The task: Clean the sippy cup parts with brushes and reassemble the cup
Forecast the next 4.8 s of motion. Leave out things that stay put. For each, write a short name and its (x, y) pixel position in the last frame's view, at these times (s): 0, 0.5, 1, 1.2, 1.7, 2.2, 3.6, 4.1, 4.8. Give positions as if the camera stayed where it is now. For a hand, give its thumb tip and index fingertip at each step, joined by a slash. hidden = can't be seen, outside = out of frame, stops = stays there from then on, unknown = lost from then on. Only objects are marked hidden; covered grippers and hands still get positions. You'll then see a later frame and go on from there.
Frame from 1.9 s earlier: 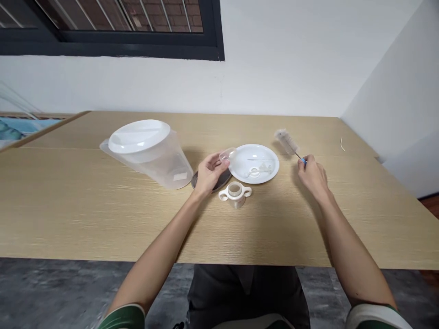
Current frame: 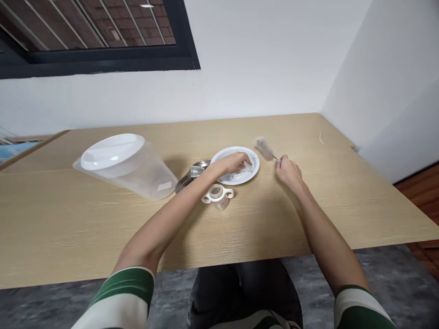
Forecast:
large bottle brush with blue handle: (270, 153) (271, 147) (237, 151) (225, 156) (239, 147) (258, 163) (268, 159) (235, 158) (215, 163)
clear silicone spout: (244, 165) (242, 163) (218, 152) (215, 155) (211, 155) (193, 178) hidden hidden hidden
white screw ring: (236, 173) (236, 173) (236, 173) (236, 173) (236, 173) (236, 173) hidden (218, 153) (205, 157)
right hand: (278, 161)/(280, 163) (279, 157)/(280, 158) (261, 162)/(259, 162) (259, 164)/(258, 162) (269, 158)/(269, 156) (273, 171)/(276, 170) (275, 164)/(276, 166) (260, 162)/(260, 164) (251, 167)/(251, 170)

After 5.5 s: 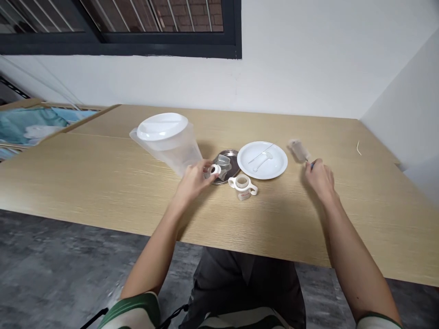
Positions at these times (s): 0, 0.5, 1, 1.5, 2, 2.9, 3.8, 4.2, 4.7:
large bottle brush with blue handle: (303, 155) (295, 168) (293, 174) stops
thin wire straw brush: (260, 154) (260, 154) (268, 148) (276, 141) (284, 121) (280, 118) (275, 122) (279, 118) (269, 131)
clear straw with round top: (263, 161) (263, 161) (262, 161) (261, 161) (265, 150) (261, 140) stops
left hand: (219, 173)/(214, 165) (217, 173)/(213, 167) (269, 158)/(267, 154) (266, 159)/(268, 156) (263, 149)/(264, 139) (261, 143)/(254, 131) (260, 144)/(252, 133) (261, 141)/(252, 129) (266, 140)/(258, 127)
right hand: (308, 164)/(312, 166) (295, 167)/(301, 172) (277, 139)/(280, 144) (278, 138)/(277, 141) (303, 106)/(297, 118) (289, 90)/(283, 109) (280, 94)/(274, 112) (285, 89)/(278, 109) (266, 105)/(267, 119)

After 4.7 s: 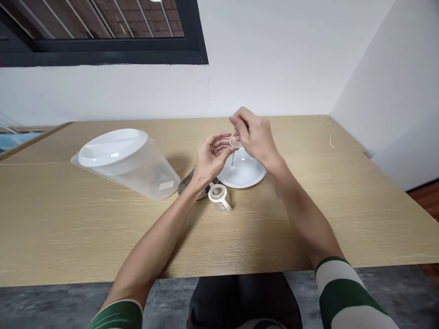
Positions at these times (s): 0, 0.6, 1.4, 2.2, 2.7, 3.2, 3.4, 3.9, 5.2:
clear silicone spout: hidden hidden hidden hidden hidden hidden hidden (207, 178) (188, 224)
white screw ring: (193, 188) (193, 188) (193, 188) (193, 188) (200, 183) (194, 179) (187, 181) (189, 186) (189, 223)
thin wire straw brush: (235, 143) (266, 109) (252, 161) (248, 171) (243, 174) (233, 178) hidden hidden hidden
clear straw with round top: (234, 148) (235, 157) (207, 170) (224, 188) (224, 188) (224, 188) (224, 188) hidden hidden
left hand: (238, 149)/(229, 136) (231, 154)/(234, 142) (204, 171)/(200, 161) (189, 187)/(197, 181) (206, 190)/(200, 179) (201, 185)/(197, 172) (201, 189)/(187, 171) (203, 195)/(186, 173) (176, 230)/(202, 209)
right hand: (231, 114)/(235, 128) (322, 57)/(306, 84) (271, 148)/(269, 155) (273, 161)/(272, 163) (264, 158)/(263, 158) (251, 164)/(252, 163) (215, 180)/(217, 173) (209, 175)/(217, 174) (181, 257)/(167, 221)

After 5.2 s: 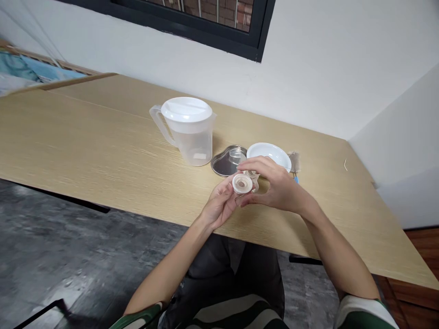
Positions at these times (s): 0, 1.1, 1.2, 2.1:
left hand: (235, 184)/(245, 179) (247, 181)/(248, 173) (250, 185)/(247, 171) (251, 180)/(246, 178)
right hand: (236, 204)/(233, 175) (252, 183)/(246, 170) (251, 182)/(247, 169) (248, 178)/(251, 179)

